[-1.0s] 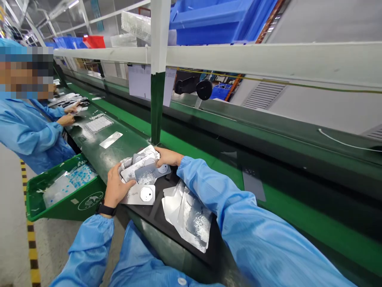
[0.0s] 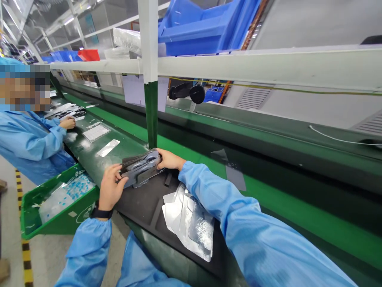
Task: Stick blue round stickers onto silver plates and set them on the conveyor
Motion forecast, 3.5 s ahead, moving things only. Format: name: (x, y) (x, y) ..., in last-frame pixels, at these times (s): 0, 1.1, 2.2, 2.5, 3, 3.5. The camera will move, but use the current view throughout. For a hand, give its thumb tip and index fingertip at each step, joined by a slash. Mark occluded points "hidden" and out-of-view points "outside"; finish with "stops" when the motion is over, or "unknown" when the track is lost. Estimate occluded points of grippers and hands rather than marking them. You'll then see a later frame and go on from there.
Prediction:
stack of silver plates: (141, 168) (139, 169) (148, 168) (148, 168) (149, 171) (150, 171)
left hand: (124, 176)/(119, 168) (143, 177)/(138, 164) (144, 178)/(131, 158) (144, 179)/(127, 158) (142, 178)/(136, 165) (143, 180)/(142, 171)
right hand: (157, 168)/(151, 157) (145, 175)/(132, 159) (164, 165)/(155, 151) (157, 150)/(151, 151) (151, 155)/(148, 156) (158, 182)/(149, 162)

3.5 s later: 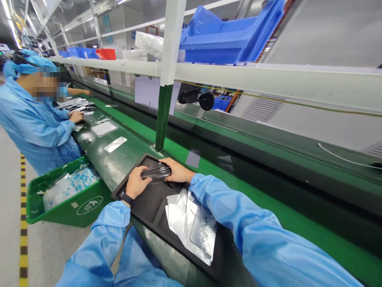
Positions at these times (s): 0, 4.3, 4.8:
stack of silver plates: (155, 171) (144, 185) (144, 185)
silver plate: (115, 144) (127, 140) (129, 138)
silver plate: (193, 158) (172, 141) (240, 170)
left hand: (148, 179)/(147, 170) (124, 148)/(119, 139) (124, 139)/(123, 136)
right hand: (162, 183)/(155, 162) (177, 143)/(174, 141) (248, 175)/(241, 177)

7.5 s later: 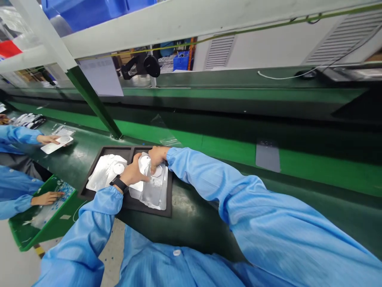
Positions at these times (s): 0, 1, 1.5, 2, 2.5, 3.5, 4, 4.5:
stack of silver plates: (150, 182) (147, 169) (147, 171) (148, 176) (146, 171) (142, 169) (142, 165) (146, 172)
left hand: (147, 180)/(139, 155) (131, 184)/(110, 162) (140, 183)/(131, 173) (135, 175)/(132, 172) (140, 181)/(136, 172) (132, 177)/(132, 172) (138, 180)/(138, 171) (142, 183)/(135, 173)
right hand: (154, 176)/(151, 163) (155, 166)/(149, 149) (160, 173)/(152, 160) (159, 174)/(147, 166) (156, 168)/(143, 161) (160, 163)/(154, 160) (153, 164)/(137, 153) (155, 168)/(139, 161)

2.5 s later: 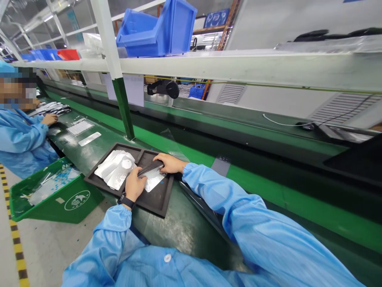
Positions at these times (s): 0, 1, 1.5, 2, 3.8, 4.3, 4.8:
silver plate: (221, 167) (221, 167) (221, 167) (221, 167) (221, 167) (172, 145) (199, 124)
left hand: (144, 178)/(142, 169) (138, 173)/(138, 168) (142, 177)/(144, 169) (146, 180)/(141, 170) (135, 170)/(142, 155) (151, 180)/(151, 173) (154, 173)/(152, 170)
right hand: (161, 171)/(150, 161) (165, 167)/(160, 163) (158, 167)/(146, 154) (159, 170)/(146, 161) (203, 160)/(201, 156) (174, 146)/(179, 139) (202, 119)/(199, 121)

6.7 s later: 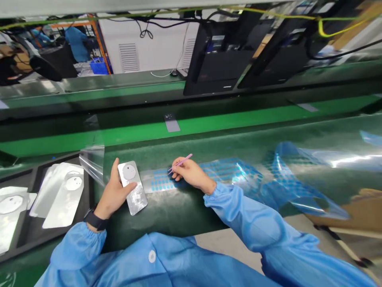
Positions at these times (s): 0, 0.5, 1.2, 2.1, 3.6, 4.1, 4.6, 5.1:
silver plate: (133, 187) (137, 196) (137, 201) stops
pink tweezers: (181, 163) (161, 164) (161, 165) (153, 169) (152, 169) (151, 168) (153, 167) (151, 165)
left hand: (133, 182)/(115, 159) (134, 194)/(136, 177) (136, 197)/(137, 183) (137, 197)/(138, 187) (136, 196)/(139, 187) (137, 196)/(143, 188) (137, 199)/(142, 187) (136, 200)/(142, 188)
right hand: (167, 168)/(170, 168) (152, 173)/(155, 172) (154, 172)/(156, 171) (144, 174)/(146, 177) (144, 174)/(145, 176) (143, 175)/(145, 176) (144, 172)/(146, 173) (146, 168)/(145, 173)

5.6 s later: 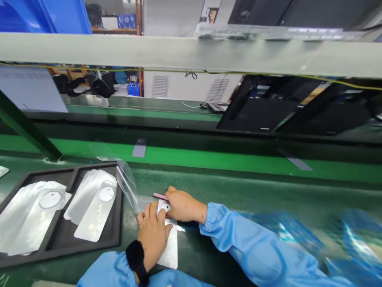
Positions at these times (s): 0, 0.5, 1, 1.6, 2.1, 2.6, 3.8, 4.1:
silver plate: (168, 235) (162, 154) (161, 147) stops
silver plate: (140, 147) (140, 147) (145, 167) (156, 206) (172, 196) (161, 222) (171, 242) (171, 243)
pink tweezers: (161, 197) (164, 132) (216, 170) (196, 199) (191, 206) (190, 206) (185, 197) (186, 198)
left hand: (165, 221)/(163, 211) (143, 179)/(144, 175) unknown
right hand: (166, 214)/(165, 202) (165, 141)/(166, 140) (205, 172)/(204, 178) (183, 203)/(186, 205) (183, 211)/(185, 214) (183, 211)/(185, 216) (177, 202)/(179, 208) (176, 202)/(179, 208)

